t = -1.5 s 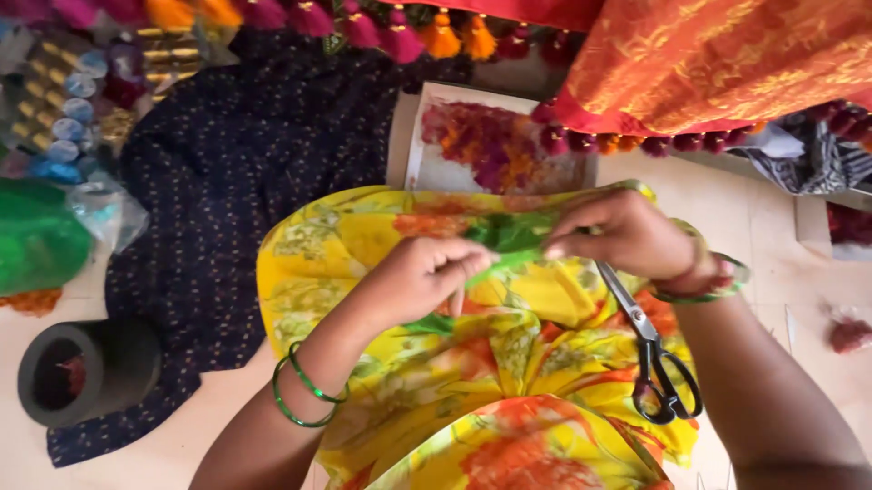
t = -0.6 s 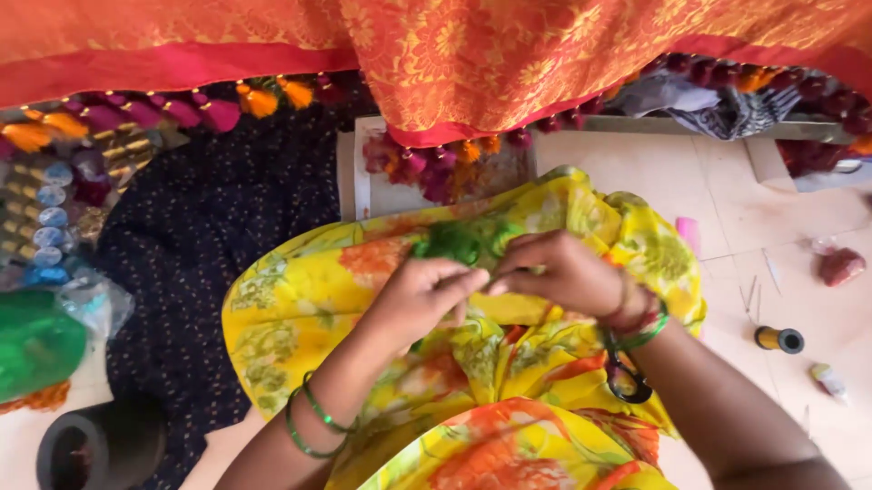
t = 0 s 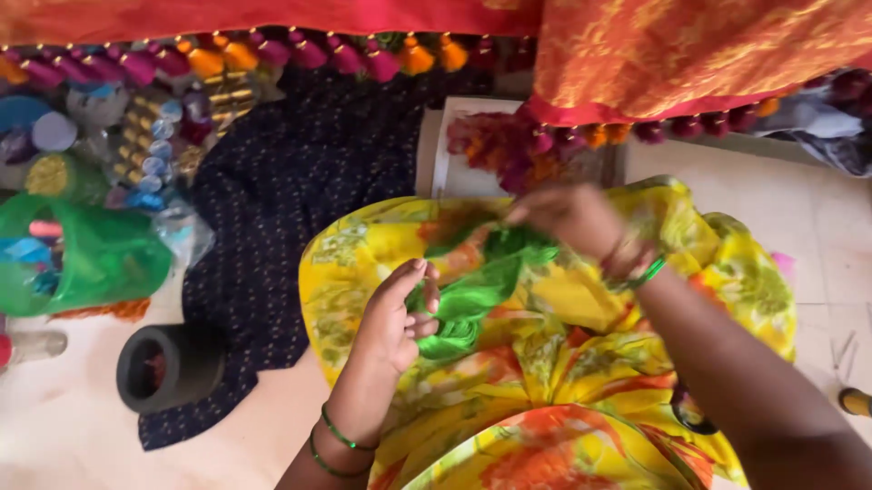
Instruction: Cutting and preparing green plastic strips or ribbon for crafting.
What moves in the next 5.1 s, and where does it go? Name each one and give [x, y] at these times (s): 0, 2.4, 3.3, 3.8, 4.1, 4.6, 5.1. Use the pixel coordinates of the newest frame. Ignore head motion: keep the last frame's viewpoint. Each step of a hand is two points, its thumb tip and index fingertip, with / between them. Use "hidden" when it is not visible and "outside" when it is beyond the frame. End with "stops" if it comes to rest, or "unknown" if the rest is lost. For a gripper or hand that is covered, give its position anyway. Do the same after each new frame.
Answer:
thick green thread bundle: [484, 279] [601, 234] [594, 248] [549, 208] [582, 199] [587, 214] [576, 224]
left hand: [419, 265]/[429, 276] [545, 312]/[526, 215] [621, 202]/[564, 218] [637, 168]/[550, 189] [596, 162]/[556, 124] [560, 187]/[553, 177] [598, 194]/[591, 163]
right hand: [519, 226]/[513, 224] [655, 265]/[653, 254] [630, 239]/[622, 203] [574, 210]/[569, 170] [608, 201]/[601, 178] [733, 243]/[718, 242] [650, 243]/[637, 243]

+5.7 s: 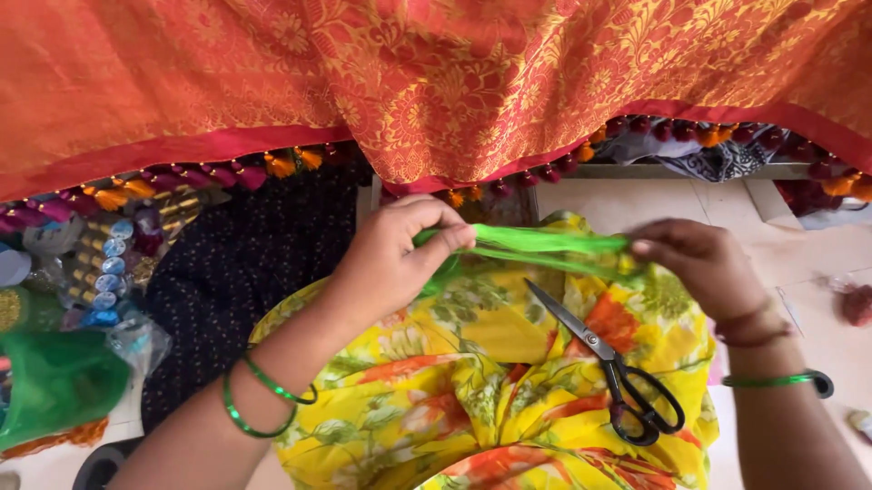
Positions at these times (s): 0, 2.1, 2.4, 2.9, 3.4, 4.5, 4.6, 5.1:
thick green thread bundle: [531, 246] [638, 218] [542, 293] [516, 310] [468, 290] [481, 265] [471, 260] [476, 257]
green thread strand: hidden [308, 350] [348, 371] stops
left hand: [466, 238]/[463, 241] [357, 375]/[333, 376] [531, 360]/[526, 271] [515, 284]/[479, 304] [493, 254]/[449, 286] [459, 257]/[456, 243] [464, 256]/[462, 243] [422, 261]/[413, 250]
right hand: [643, 248]/[633, 241] [684, 305]/[680, 301] [607, 295]/[604, 307] [577, 292]/[561, 268] [489, 287]/[476, 258] [522, 260]/[505, 209] [479, 277]/[463, 223] [615, 253]/[604, 250]

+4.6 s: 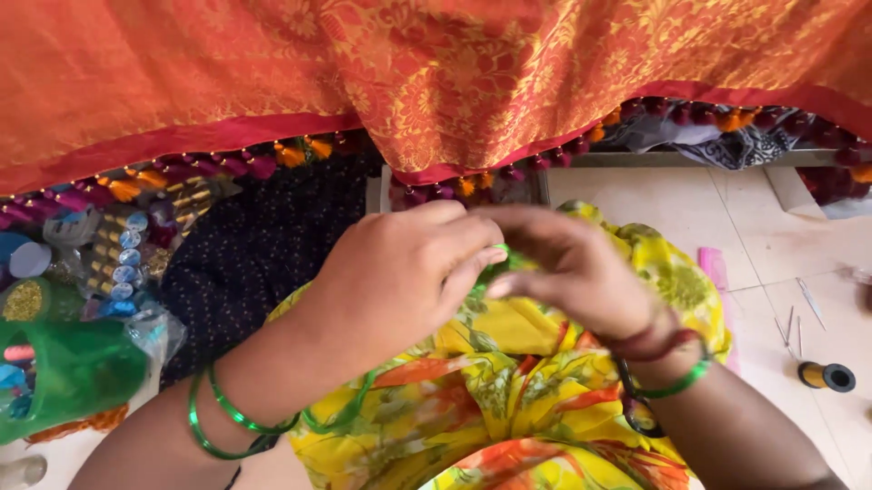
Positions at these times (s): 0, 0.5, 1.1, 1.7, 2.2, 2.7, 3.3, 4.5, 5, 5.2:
thick green thread bundle: [493, 265] [497, 262] [502, 270] [518, 263] [519, 260] [499, 258] [518, 269] hidden hidden hidden
green thread strand: hidden hidden hidden hidden hidden hidden hidden [400, 209] [434, 280] [444, 315]
left hand: [488, 261]/[487, 249] [446, 266]/[437, 255] [480, 241]/[475, 222] [495, 263]/[498, 250] [465, 258]/[463, 247] [486, 272]/[477, 268] [435, 278]/[440, 289] [341, 176]/[345, 175] [428, 330]/[437, 318] [450, 374]/[445, 372]
right hand: [500, 283]/[485, 229] [638, 262]/[626, 259] [579, 279]/[559, 228] [565, 261]/[553, 207] [629, 263]/[601, 223] [573, 262]/[562, 224] [647, 265]/[638, 270] unknown

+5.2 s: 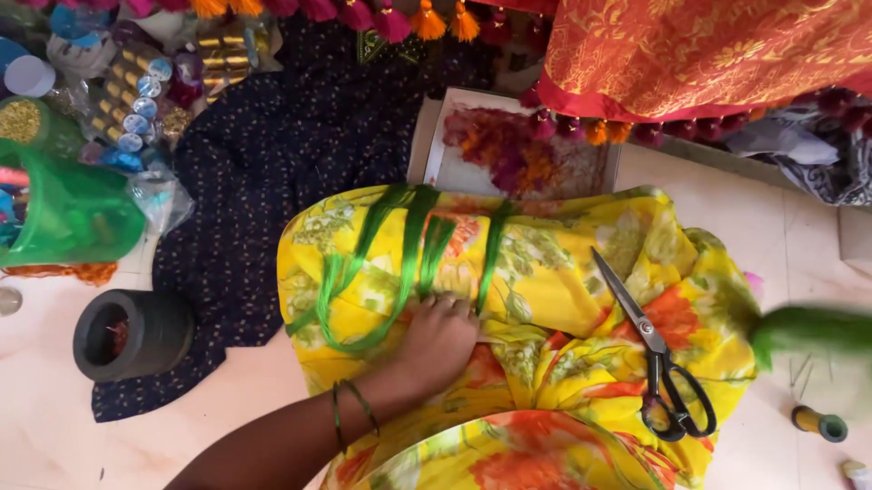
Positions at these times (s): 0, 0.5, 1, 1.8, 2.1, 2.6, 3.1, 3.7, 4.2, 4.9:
thick green thread bundle: hidden [675, 267] [754, 274] [693, 247] [683, 244] [697, 254] [682, 227] [677, 254] [631, 261] [624, 284]
green thread strand: [486, 272] [473, 336] stops
left hand: [475, 333]/[468, 330] [683, 371]/[703, 199] [637, 292]/[618, 279] [716, 238]/[671, 202] [686, 230]/[680, 205] [704, 243]/[695, 226] [670, 188]/[685, 163] [659, 250]/[639, 234] [573, 228]/[582, 222] [561, 274]/[563, 269]

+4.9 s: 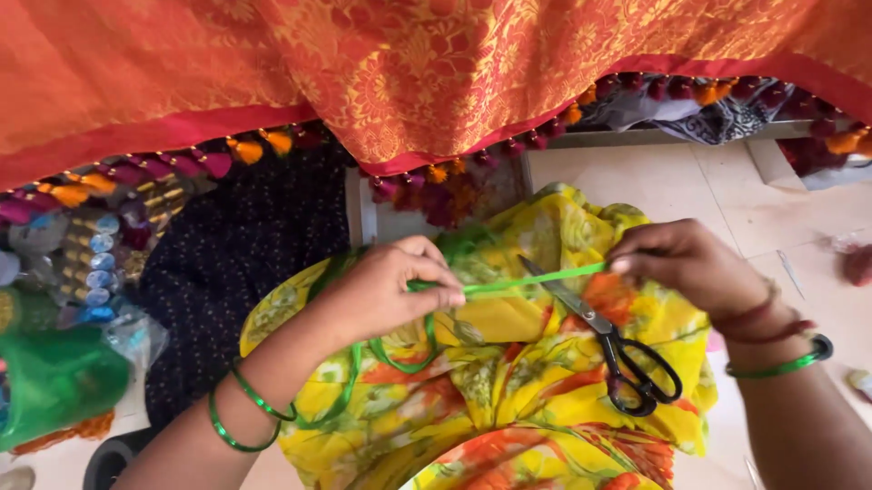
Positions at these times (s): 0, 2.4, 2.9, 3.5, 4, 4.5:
thick green thread bundle: [525, 279] [662, 134] [516, 257] [584, 279] [594, 269] [594, 269]
green thread strand: hidden hidden [174, 274] [500, 270] [490, 249] [502, 264]
right hand: [620, 269]/[612, 270] [706, 107]/[707, 162] [659, 298]/[647, 304] [626, 286]/[622, 268] [576, 278]/[563, 286] [525, 288]/[523, 286]

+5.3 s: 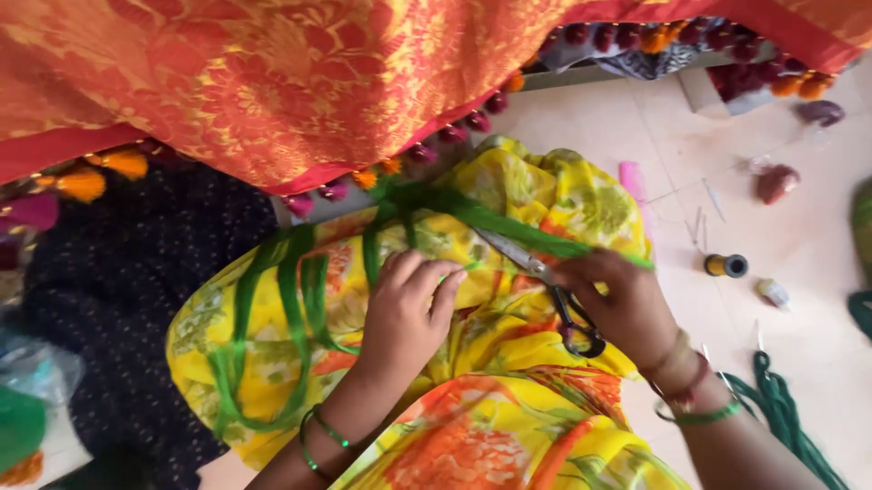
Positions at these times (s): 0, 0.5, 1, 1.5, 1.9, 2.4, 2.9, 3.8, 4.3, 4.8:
green thread strand: [456, 269] [439, 257] [430, 253] [410, 256] [392, 235] [404, 227] [385, 237] [342, 240] [341, 246] [337, 246]
black-handled scissors: [552, 283] [649, 345] [535, 314] [533, 307] [520, 311] stops
sewing needle: hidden hidden hidden hidden hidden hidden [661, 175] [434, 269] [433, 275] [431, 291]
left hand: [461, 280]/[458, 272] [448, 255]/[445, 256] [424, 234]/[427, 237] [398, 223]/[400, 227] [390, 226]/[382, 224] [417, 238]/[408, 234] [457, 245]/[455, 247] [418, 270]/[419, 268] [420, 275]/[421, 274] [437, 299]/[432, 294]
right hand: [564, 290]/[558, 282] [675, 392]/[669, 358] [569, 378]/[562, 364] [541, 358]/[553, 343] [705, 272]/[689, 259] [696, 221]/[720, 222] [681, 187]/[675, 180] [449, 292]/[447, 282] [447, 297]/[445, 286] [447, 294]/[441, 278]

